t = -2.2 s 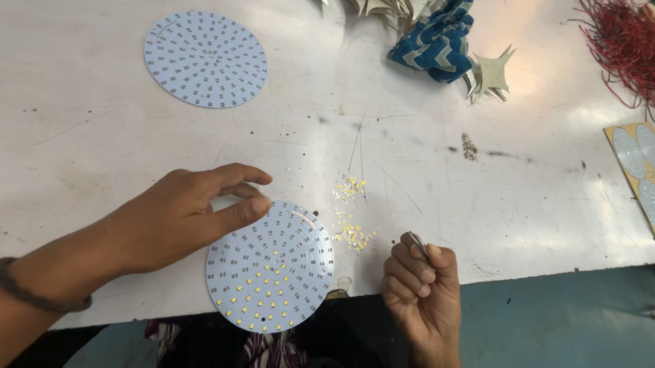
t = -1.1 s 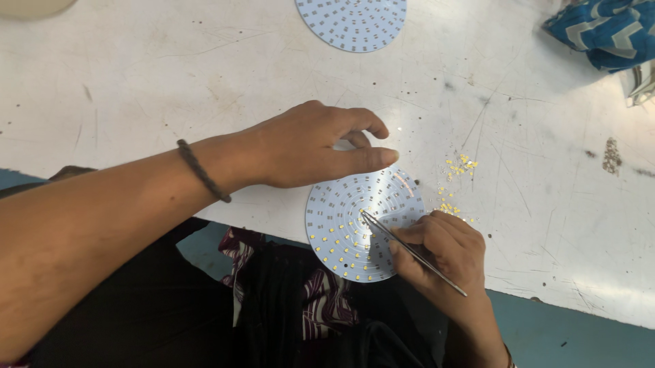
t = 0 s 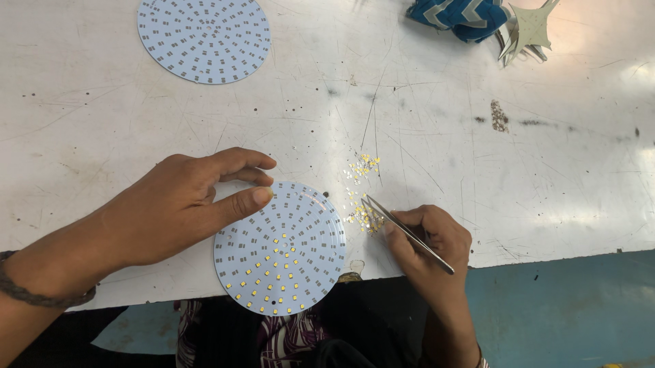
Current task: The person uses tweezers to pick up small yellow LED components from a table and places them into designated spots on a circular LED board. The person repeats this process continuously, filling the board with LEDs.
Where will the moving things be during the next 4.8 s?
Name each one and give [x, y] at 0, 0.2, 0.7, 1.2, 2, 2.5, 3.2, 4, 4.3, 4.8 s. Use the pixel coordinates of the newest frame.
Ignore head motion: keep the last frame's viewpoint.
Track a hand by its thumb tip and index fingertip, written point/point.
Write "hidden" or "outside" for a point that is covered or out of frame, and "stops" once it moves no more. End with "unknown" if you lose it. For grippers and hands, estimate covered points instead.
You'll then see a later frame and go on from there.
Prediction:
metal tweezers: [409, 234] [408, 235] [369, 270] [365, 275] [411, 239] [406, 240] [370, 285] [397, 259] [399, 263] [354, 307]
left hand: [272, 195]/[274, 169] [271, 198]/[264, 172] [269, 201]/[271, 171] [272, 197]/[272, 168] [274, 205]/[271, 174] [273, 202]/[263, 174] [269, 200]/[269, 169] [261, 200]/[260, 173] [262, 196]/[263, 171] [257, 204]/[259, 172]
right hand: [390, 222]/[399, 218] [394, 226]/[398, 221] [346, 272]/[350, 261] [344, 278]/[352, 264] [395, 228]/[398, 223] [389, 232]/[394, 226] [345, 282]/[357, 271] [378, 249]/[388, 245] [377, 251]/[385, 246] [331, 293]/[343, 287]

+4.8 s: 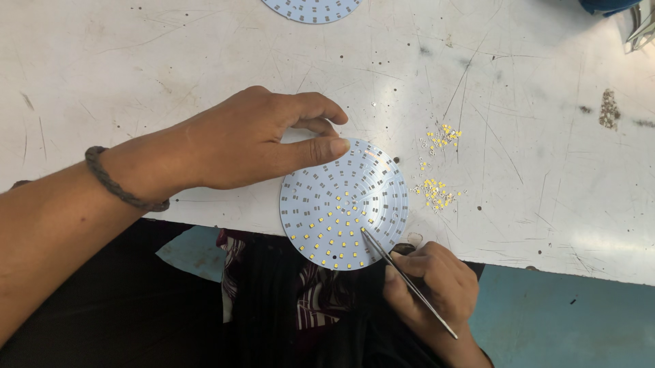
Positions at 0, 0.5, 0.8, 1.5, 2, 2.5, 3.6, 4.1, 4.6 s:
metal tweezers: [409, 283] [462, 257] [459, 245] [460, 260] [435, 267] [373, 242] [459, 219] [457, 226] [430, 274]
right hand: [386, 264]/[401, 261] [444, 237]/[455, 237] [441, 228]/[455, 226] [439, 242]/[455, 240] [414, 243]/[424, 245] [352, 223]/[367, 223] [440, 200]/[452, 202] [441, 206]/[451, 208] [406, 261]/[419, 257]

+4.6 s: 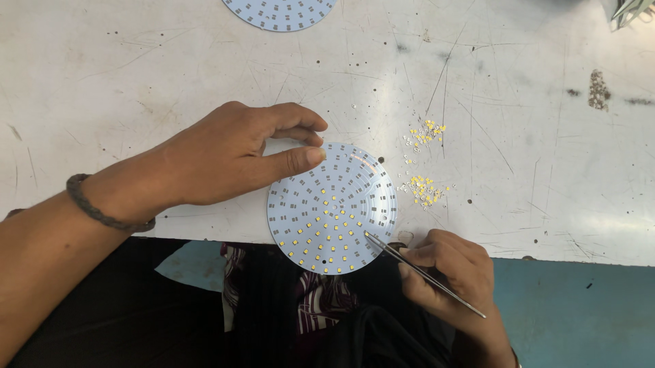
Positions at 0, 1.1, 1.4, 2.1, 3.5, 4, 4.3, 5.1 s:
metal tweezers: [426, 275] [463, 250] [456, 252] [373, 234] [413, 260] [482, 236] [484, 228] [478, 226]
right hand: [401, 263]/[414, 258] [439, 231]/[454, 231] [433, 235]/[444, 236] [348, 228]/[356, 216] [388, 252]/[400, 242] [456, 221]/[459, 217] [461, 215]/[470, 209] [457, 213]/[463, 205]

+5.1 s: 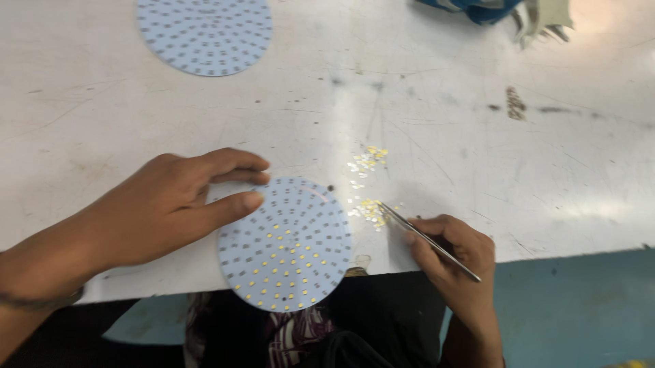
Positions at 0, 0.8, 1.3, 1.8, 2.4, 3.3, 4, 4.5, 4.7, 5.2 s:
metal tweezers: [431, 242] [320, 261] [369, 259] [407, 228] [407, 233] [331, 241] [445, 240] [415, 236] [414, 234] [434, 234]
right hand: [411, 233]/[416, 225] [295, 256]/[303, 248] [342, 247]/[347, 239] [392, 217]/[397, 212] [388, 223]/[389, 214] [315, 257]/[309, 242] [415, 226]/[420, 227] [395, 231]/[398, 221] [395, 229]/[398, 218] [418, 218]/[421, 216]

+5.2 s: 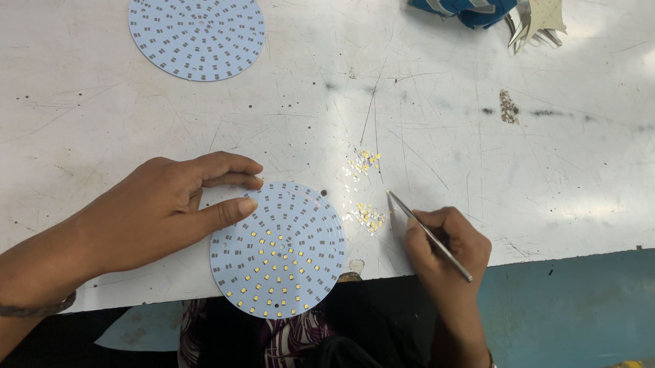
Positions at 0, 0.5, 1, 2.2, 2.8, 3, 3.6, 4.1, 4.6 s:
metal tweezers: [431, 236] [452, 251] [457, 254] [489, 278] [541, 256] [487, 294] [355, 330] [362, 327] [419, 274]
small yellow LED chip: [390, 192] [418, 198] hidden [434, 238] [384, 255] [367, 260] [308, 280] hidden hidden
left hand: [266, 207]/[255, 176] [261, 211]/[252, 176] [258, 216]/[245, 186] [226, 219]/[224, 177] [254, 203]/[254, 165] [248, 215]/[249, 174] [250, 218]/[255, 172] [256, 218]/[256, 173] [261, 214]/[253, 177]
right hand: [415, 220]/[418, 218] [438, 234]/[447, 231] [442, 237]/[456, 236] [468, 270]/[475, 266] [554, 260]/[545, 270] [491, 290]/[475, 288] [337, 312]/[350, 312] [341, 311]/[357, 307] [400, 260]/[414, 259]

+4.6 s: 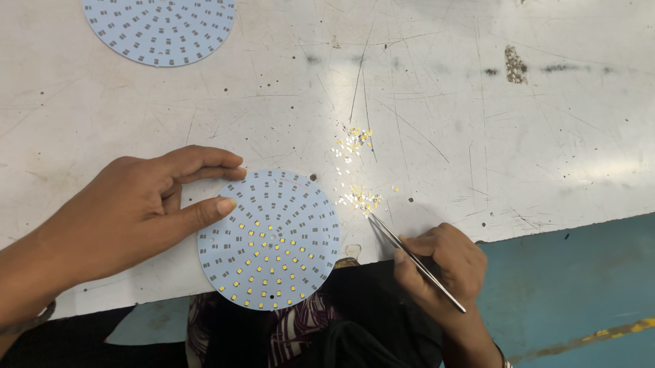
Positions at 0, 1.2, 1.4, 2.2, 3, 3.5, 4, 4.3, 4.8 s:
metal tweezers: [417, 263] [365, 311] [364, 313] [416, 275] [393, 274] [389, 257] [386, 256] [412, 241] [407, 240]
left hand: [242, 208]/[234, 168] [224, 210]/[231, 160] [226, 208]/[229, 163] [232, 207]/[231, 164] stops
right hand: [396, 248]/[411, 246] [341, 295]/[351, 290] [340, 297]/[351, 294] [391, 258]/[403, 255] [369, 266]/[383, 257] [366, 264]/[370, 252] [364, 264]/[367, 252] [389, 241]/[397, 234] [384, 243]/[392, 233]

